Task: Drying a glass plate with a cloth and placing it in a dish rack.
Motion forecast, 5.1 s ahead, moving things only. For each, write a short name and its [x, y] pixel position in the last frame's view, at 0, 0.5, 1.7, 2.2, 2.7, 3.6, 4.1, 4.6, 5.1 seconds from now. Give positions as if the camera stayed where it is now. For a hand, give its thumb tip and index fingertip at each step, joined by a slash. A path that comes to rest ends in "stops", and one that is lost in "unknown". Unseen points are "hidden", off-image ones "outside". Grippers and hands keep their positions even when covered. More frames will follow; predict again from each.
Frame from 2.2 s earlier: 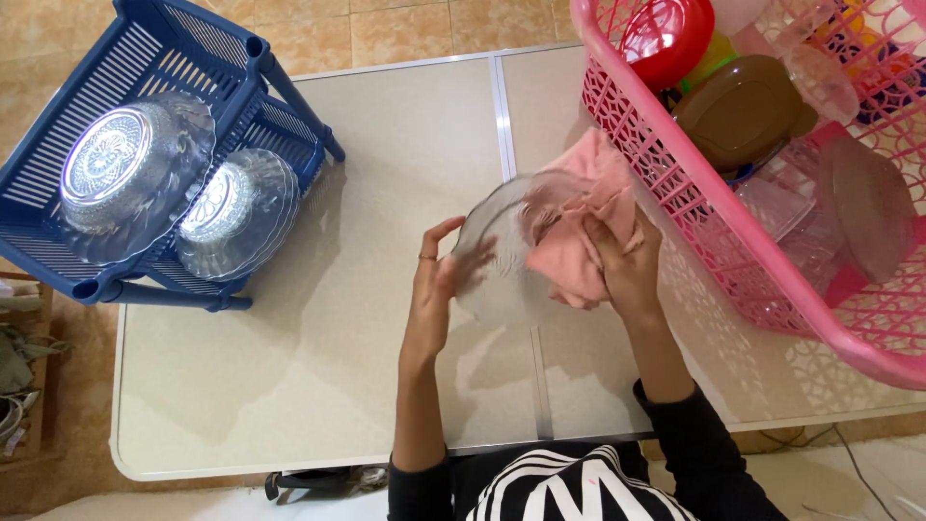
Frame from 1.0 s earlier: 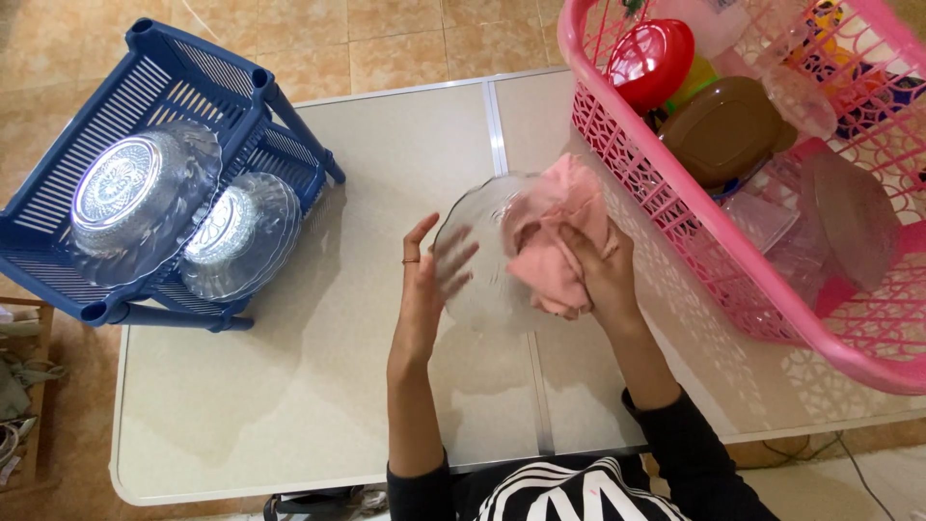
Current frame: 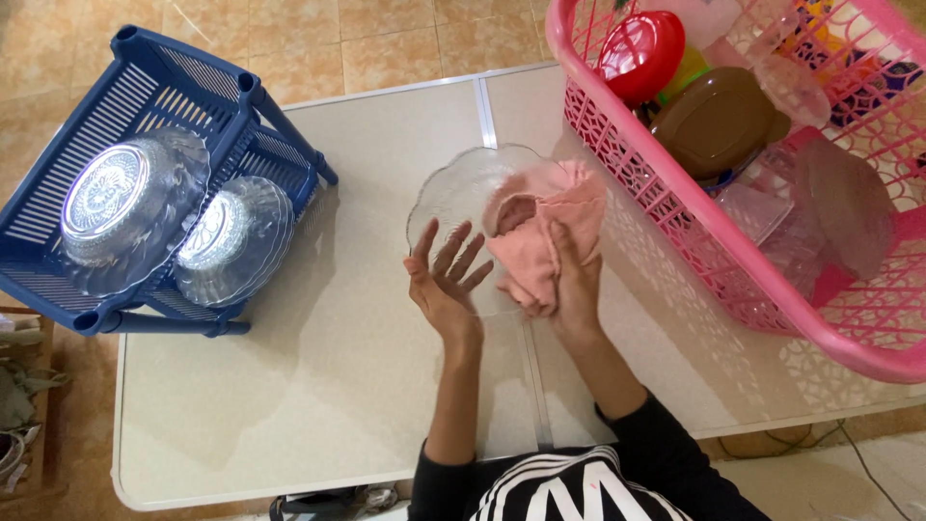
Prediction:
clear scalloped glass plate: [492, 229] [452, 214] [511, 245] [496, 247] [495, 247] [505, 238] [510, 276] [511, 288] [488, 240]
pink cloth: [547, 232] [562, 232] [489, 242] [481, 246] [500, 249] [480, 263] [529, 252] [550, 271] [517, 254]
left hand: [415, 260]/[444, 222] [379, 272]/[391, 226] [426, 267]/[460, 255] [402, 275]/[450, 270] [397, 266]/[450, 246] [419, 250]/[458, 235] [480, 250]/[487, 237] [485, 255]/[494, 245] [416, 239]/[438, 220]
right hand: [552, 224]/[534, 221] [545, 260]/[544, 232] [485, 309]/[474, 270] [488, 312]/[477, 268] [507, 298]/[503, 253] [504, 315]/[491, 281] [508, 220]/[511, 195] [517, 244]/[518, 225] [532, 211]/[529, 198]

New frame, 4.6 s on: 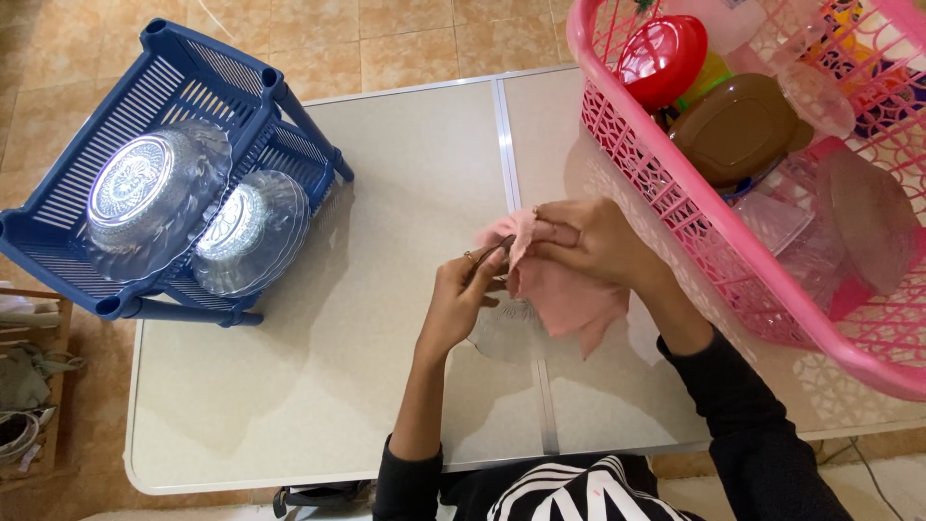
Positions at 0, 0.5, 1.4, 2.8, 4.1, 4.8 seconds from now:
clear scalloped glass plate: [524, 289] [502, 241] [497, 215] [526, 243] [518, 226] [552, 238]
pink cloth: [564, 275] [530, 255] [546, 250] [570, 255] [561, 240] [575, 185]
left hand: [498, 255]/[507, 245] [430, 236]/[452, 218] [418, 228]/[432, 203] [449, 226]/[466, 203] [451, 212]/[486, 190] [492, 232]/[516, 214]
right hand: [532, 246]/[533, 227] [547, 213]/[545, 200] [554, 215]/[547, 199] [575, 219]/[567, 202] [570, 200]/[563, 184] [522, 221]/[537, 189]

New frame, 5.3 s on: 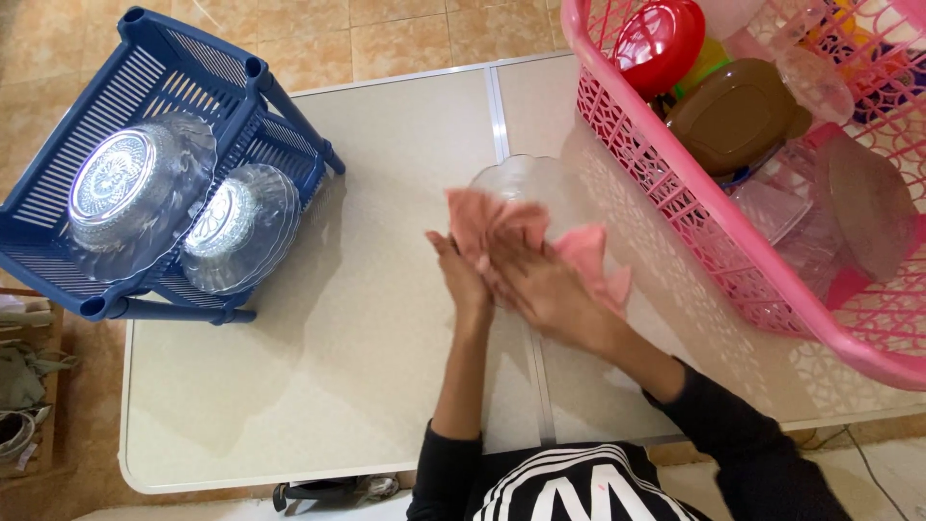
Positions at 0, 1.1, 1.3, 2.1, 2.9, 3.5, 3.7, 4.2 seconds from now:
clear scalloped glass plate: [527, 229] [450, 227] [446, 227] [431, 230] [424, 231] [470, 233] [495, 234] [524, 241]
pink cloth: [524, 243] [526, 248] [522, 241] [547, 219] [545, 228] [480, 235] [489, 237] [486, 224]
left hand: [433, 234]/[478, 216] [367, 243]/[405, 214] [361, 245]/[401, 215] [347, 256]/[385, 223] [341, 255]/[379, 224] [381, 248]/[421, 217] [410, 238]/[446, 217] [438, 232]/[479, 231]
right hand: [503, 280]/[498, 244] [552, 230]/[575, 198] [513, 282]/[538, 219] [584, 251]/[589, 222] [593, 198]/[572, 183] [489, 274]/[481, 227] [493, 285]/[483, 239] [484, 266]/[481, 232]

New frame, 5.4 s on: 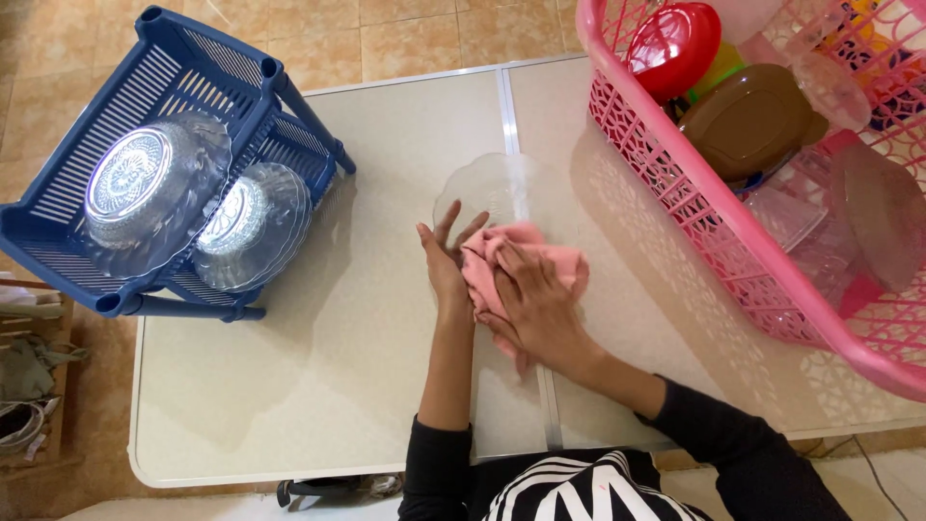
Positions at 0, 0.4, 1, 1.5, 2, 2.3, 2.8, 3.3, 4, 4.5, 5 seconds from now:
clear scalloped glass plate: [501, 229] [503, 219] [513, 242] [496, 221] [523, 265] [492, 226] [508, 248] [499, 216] [505, 200] [497, 191] [508, 245]
pink cloth: [518, 281] [556, 248] [551, 216] [551, 247] [548, 245] [535, 229] [537, 234] [560, 229] [556, 216] [535, 218] [550, 235]
left hand: [421, 224]/[462, 202] [414, 225]/[444, 192] [458, 214]/[458, 250] [404, 208]/[426, 240] [487, 219]/[498, 234] [411, 206]/[434, 244] [453, 211]/[457, 250] [385, 192]/[419, 188] [412, 212]/[439, 206] [417, 199]/[443, 201] [432, 196]/[470, 186]
right hand: [479, 316]/[496, 261] [548, 246]/[548, 237] [586, 183]/[547, 173] [578, 232]/[572, 203] [508, 228]/[502, 210] [550, 214]/[539, 202] [538, 216]/[526, 211] [581, 208]/[569, 217] [586, 190]/[565, 183] [554, 197]/[539, 181] [556, 206]/[535, 203]

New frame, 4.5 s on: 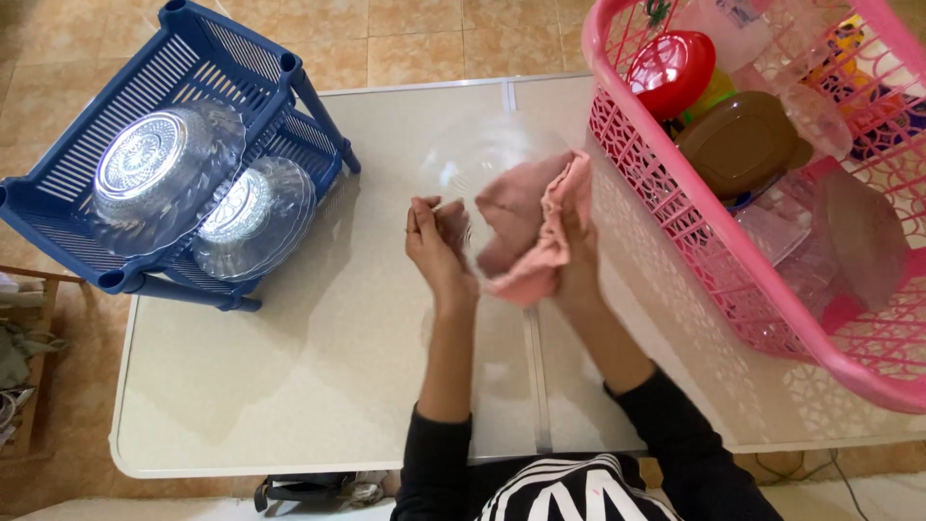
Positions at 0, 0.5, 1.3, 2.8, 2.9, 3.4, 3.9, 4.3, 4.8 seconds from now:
clear scalloped glass plate: [501, 197] [510, 248] [517, 222] [517, 226] [532, 234] [519, 217] [538, 210] [542, 272] [512, 191]
pink cloth: [535, 224] [551, 240] [565, 209] [573, 218] [565, 187] [551, 248] [577, 232] [559, 229] [582, 185]
left hand: [423, 200]/[447, 203] [440, 196]/[475, 189] [449, 205]/[478, 188] [449, 230]/[471, 202] [481, 234]/[502, 208] [436, 223]/[457, 190] [464, 238]/[463, 213] [500, 253]/[518, 221] [421, 224]/[422, 203]
right hand: [556, 205]/[541, 189] [558, 212]/[537, 210] [577, 200]/[559, 187] [555, 239]/[596, 183] [555, 210]/[577, 150] [535, 281]/[549, 248] [594, 232]/[599, 214] [566, 242]/[557, 212] [582, 208]/[598, 183]

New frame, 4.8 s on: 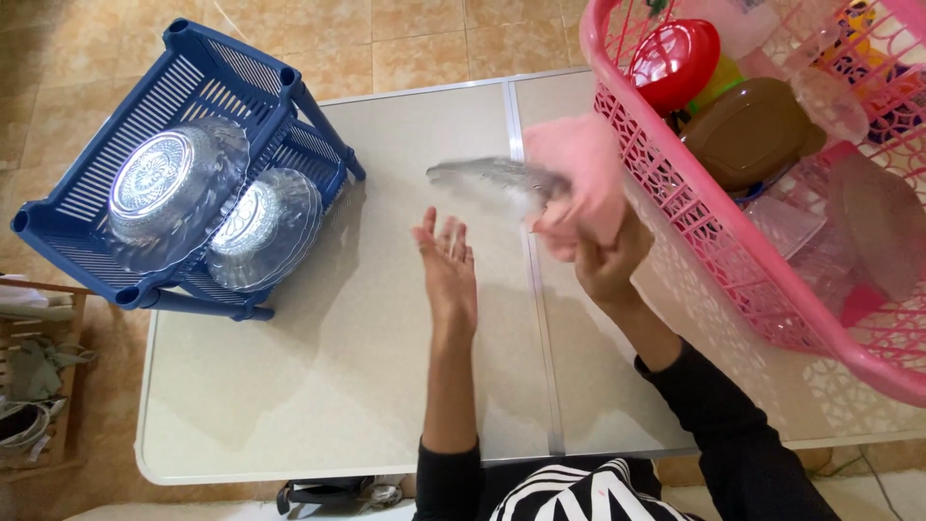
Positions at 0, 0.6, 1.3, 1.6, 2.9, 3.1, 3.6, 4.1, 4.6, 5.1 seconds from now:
clear scalloped glass plate: [509, 191] [510, 207] [519, 234] [501, 190] [140, 206] [133, 200] [124, 199] [130, 216] [130, 216] hidden
pink cloth: [579, 182] [599, 204] [540, 190] [532, 226] [555, 244] [558, 247] [556, 250] [553, 251] [606, 196] [831, 190]
left hand: [419, 229]/[421, 207] [417, 220]/[445, 203] [440, 205]/[475, 213] [428, 223]/[449, 202] [175, 215]/[159, 217] [161, 201]/[143, 200] [157, 199]/[187, 220] [169, 226]/[219, 262] [504, 152]/[508, 131] [773, 161]/[762, 156]
right hand: [580, 205]/[596, 179] [539, 244]/[534, 222] [541, 190]/[524, 175] [542, 210]/[542, 194] [569, 218]/[562, 212] [572, 221]/[565, 213] [570, 225]/[563, 219] [565, 226]/[560, 216] [610, 204]/[604, 161] [857, 133]/[877, 113]

